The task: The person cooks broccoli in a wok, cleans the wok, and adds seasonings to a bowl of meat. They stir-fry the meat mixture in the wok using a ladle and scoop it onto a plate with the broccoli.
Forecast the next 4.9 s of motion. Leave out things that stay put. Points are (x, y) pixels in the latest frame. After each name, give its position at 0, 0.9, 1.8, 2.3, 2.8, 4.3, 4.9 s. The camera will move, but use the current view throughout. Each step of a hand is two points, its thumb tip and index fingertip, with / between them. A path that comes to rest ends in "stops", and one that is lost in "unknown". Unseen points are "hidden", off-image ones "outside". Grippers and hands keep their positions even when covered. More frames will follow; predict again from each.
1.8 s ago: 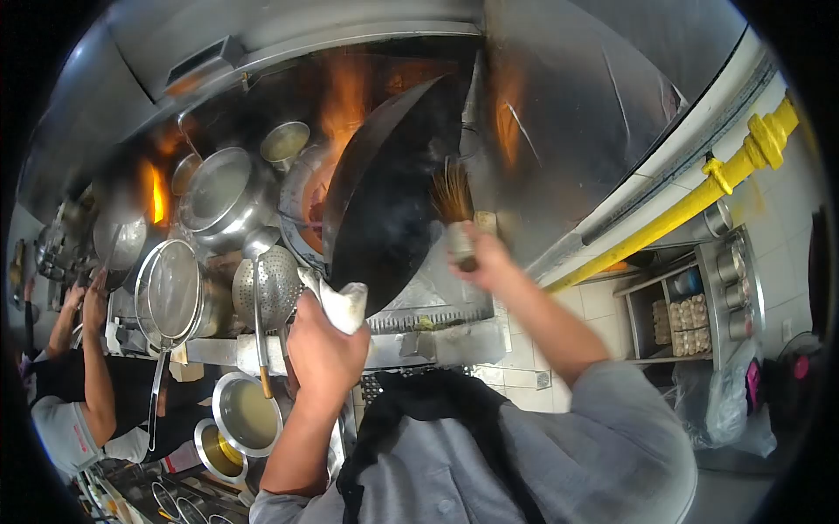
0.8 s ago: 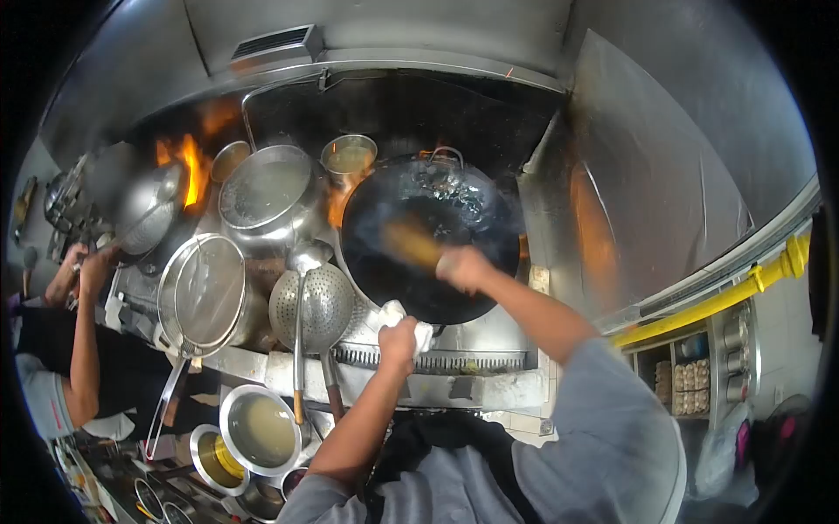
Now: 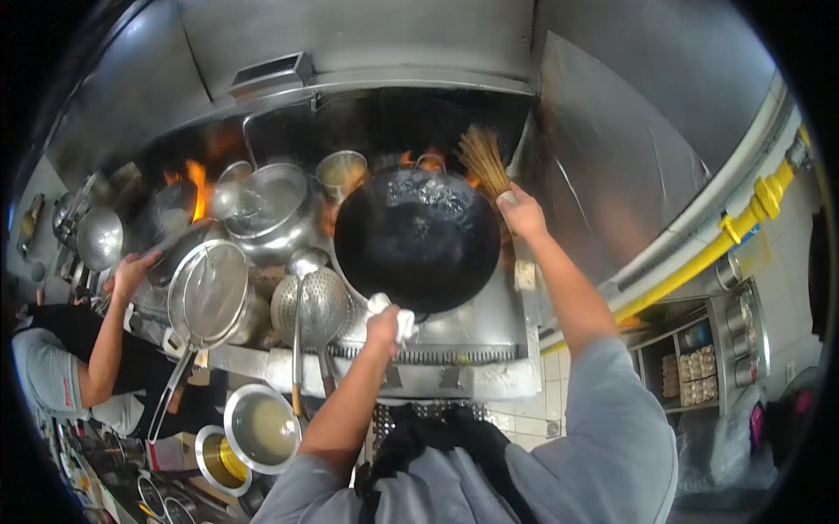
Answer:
black wok: (417, 240) (389, 323) stops
white cloth: (392, 316) (408, 467) outside outside (374, 454) (339, 296) (339, 296)
long steel ladle with wooden grip: (298, 321) (294, 345) (251, 477) (246, 488) (282, 460) (263, 483) (336, 367)
left hand: (398, 308)/(402, 311) outside/(385, 523) outside outside (355, 507)/(343, 492) outside outside
right hand: (499, 211)/(513, 193) (279, 404)/(295, 403) (301, 513)/(288, 500) (272, 507)/(273, 500) (346, 491)/(337, 498) (293, 504)/(299, 504) (423, 440)/(419, 470)

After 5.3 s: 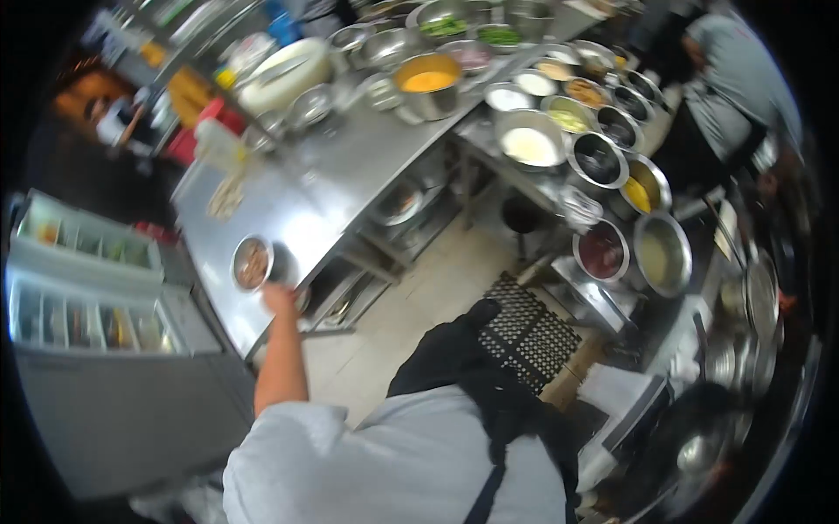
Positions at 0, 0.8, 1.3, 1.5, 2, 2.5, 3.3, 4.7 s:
long steel ladle with wooden grip: (671, 485) (678, 444) hidden hidden hidden hidden hidden hidden
small steel bowl: (253, 263) (470, 127) (516, 30) (525, 40) (540, 59) (520, 55) (479, 41) (503, 45)
small metal seasoning spoon: (507, 67) (507, 67) (507, 67) (507, 67) (507, 67) (507, 67) (509, 67) (537, 59)
brown meat pieces: (252, 266) (470, 126) (514, 32) (523, 42) (538, 60) (518, 56) (476, 42) (501, 46)
golden fried garlic clove: hidden hidden hidden (584, 94) (559, 95) (525, 96) (489, 107) (506, 81)
handful of chopped scallion pieces: hidden hidden hidden hidden hidden (577, 110) (496, 124) (520, 96)
left hand: (252, 283)/(269, 281) (411, 156)/(408, 163) (488, 73)/(481, 78) (502, 87)/(501, 90) (519, 104)/(518, 108) (496, 111)/(495, 116) (456, 120)/(451, 125) (483, 97)/(483, 100)
right hand: (626, 519)/(621, 517) (661, 398)/(685, 387) (585, 92)/(588, 88) (583, 94)/(588, 90) (570, 104)/(574, 97) (574, 108)/(574, 105) (525, 91)/(523, 88) (571, 70)/(569, 75)

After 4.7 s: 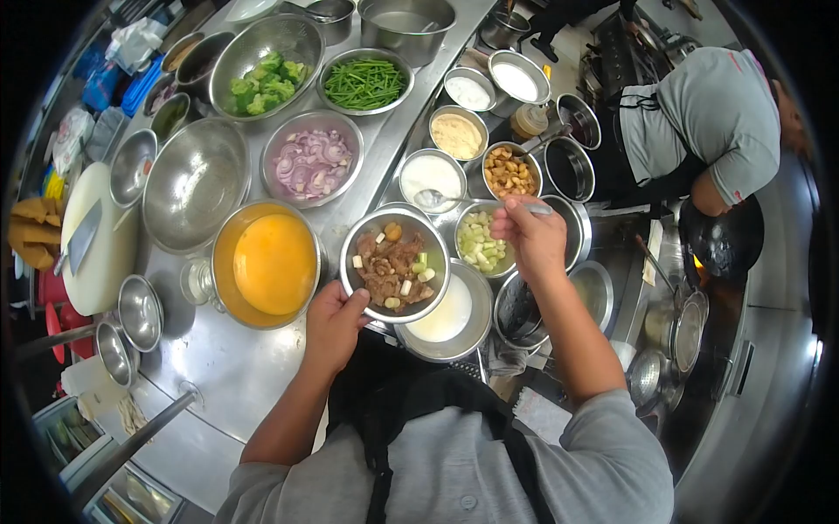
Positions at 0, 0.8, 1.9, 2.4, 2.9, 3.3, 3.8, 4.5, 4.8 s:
small steel bowl: (395, 263) (403, 251) (417, 195) (416, 173) (425, 147) (374, 212) (499, 460) (624, 483) (640, 488)
small metal seasoning spoon: (452, 199) (450, 212) (467, 153) (474, 90) (484, 89) (463, 171) hidden hidden hidden
brown meat pieces: (392, 269) (401, 256) (412, 201) (410, 180) (418, 153) (364, 216) (474, 442) (610, 483) (605, 483)
golden fried garlic clove: (392, 232) (404, 217) (416, 165) (415, 142) (423, 118) (388, 170) (531, 433) hidden hidden
handful of chopped scallion pieces: (421, 269) (430, 257) (442, 204) (443, 180) (450, 152) (407, 230) (505, 473) hidden hidden
left hand: (362, 292)/(363, 296) (370, 276)/(367, 288) (386, 217)/(382, 231) (384, 193)/(382, 201) (394, 161)/(386, 176) (319, 233)/(320, 238) (468, 471)/(471, 457) (623, 480)/(625, 477) (639, 483)/(641, 477)
right hand: (510, 200)/(504, 200) (516, 218)/(507, 214) (532, 151)/(526, 151) (492, 92)/(489, 93) (520, 96)/(517, 97) (494, 174)/(491, 168) (614, 481)/(635, 472) outside outside

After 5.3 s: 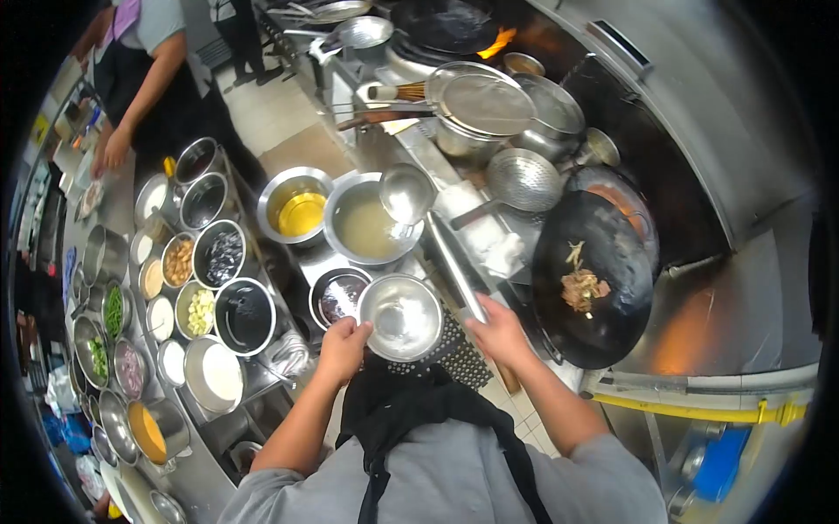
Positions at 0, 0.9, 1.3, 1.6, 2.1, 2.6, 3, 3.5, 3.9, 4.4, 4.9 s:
black wok: (591, 279) (591, 279) (591, 279) (591, 279) (591, 279) (591, 279) (622, 267) (635, 235) (632, 227) (635, 231) (629, 234)
long steel ladle with wooden grip: (447, 259) (539, 293) (659, 363) (657, 349) (631, 322) (632, 310) (664, 316) (662, 267) (654, 242) (654, 241) (648, 260)
small steel bowl: (400, 317) (478, 254) (633, 298) (656, 276) (307, 470) hidden hidden hidden hidden hidden hidden
brown meat pieces: (583, 290) (583, 290) (583, 290) (583, 290) (583, 290) (583, 290) (583, 290) (638, 227) (622, 226) (608, 246) (607, 245)
left hand: (371, 324)/(367, 338) (408, 247)/(396, 263) (592, 265)/(582, 263) (612, 255)/(603, 254) (291, 469)/(286, 472) (385, 381)/(379, 378) (607, 323)/(597, 320) (618, 280)/(607, 278) (610, 271)/(598, 270) (614, 272)/(601, 270) (618, 274)/(616, 261)
right hand: (472, 321)/(474, 295) (561, 355)/(541, 339) (639, 400)/(637, 380) (636, 399)/(644, 377) (626, 358)/(633, 337) (614, 363)/(626, 347) (641, 362)/(644, 357) (647, 304)/(649, 302) (641, 278)/(644, 275) (638, 275)/(643, 272) (637, 294)/(639, 290)

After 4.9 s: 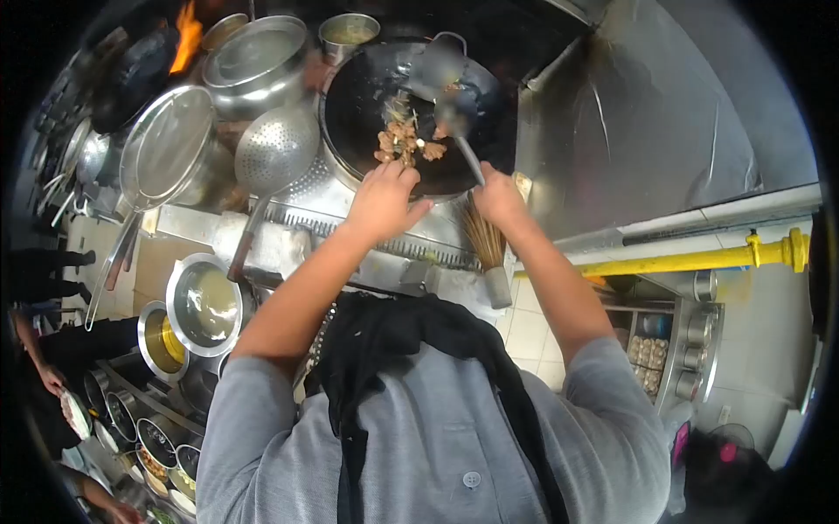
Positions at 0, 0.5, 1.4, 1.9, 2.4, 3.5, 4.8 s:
long steel ladle with wooden grip: (461, 138) (460, 122) (454, 119) (445, 157) (466, 145) (271, 513) outside
brown meat pieces: (406, 141) (406, 132) (412, 113) (406, 131) (409, 117) stops
left hand: (422, 204)/(406, 186) (357, 240)/(350, 224) (423, 191)/(415, 180) (427, 198)/(409, 205) (429, 198)/(413, 199) (377, 469)/(372, 468) (379, 492)/(378, 491)
right hand: (483, 188)/(484, 176) (480, 177)/(482, 163) (470, 167)/(472, 156) (491, 224)/(489, 198) (480, 204)/(482, 190) (327, 505)/(319, 499) (290, 520)/(290, 519)

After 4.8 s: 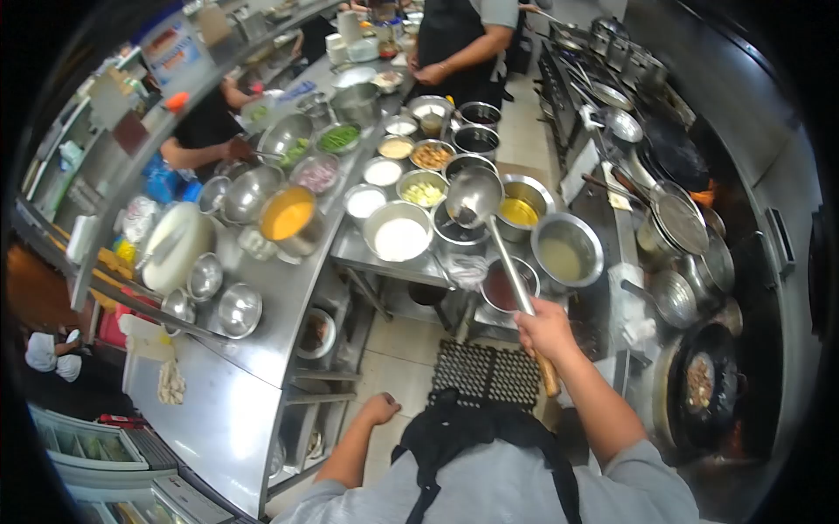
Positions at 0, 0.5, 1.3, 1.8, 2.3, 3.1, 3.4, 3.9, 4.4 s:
long steel ladle with wooden grip: (507, 266) (512, 270) (509, 266) (507, 270) (638, 317) (711, 366) (585, 250) (512, 191) (500, 195)
left hand: (400, 407)/(392, 405) (397, 418)/(387, 416) (398, 412)/(390, 411) (406, 411)/(396, 406) (414, 410)/(403, 405) (471, 392)/(459, 390) (499, 335)/(495, 338) (448, 266)/(447, 266) (452, 266)/(452, 265)
right hand: (516, 316)/(516, 317) (519, 317)/(522, 321) (514, 316)/(514, 315) (512, 317)/(513, 320) (648, 374)/(636, 363) (697, 408)/(694, 403) (609, 301)/(599, 294) (529, 232)/(525, 228) (519, 234)/(516, 231)

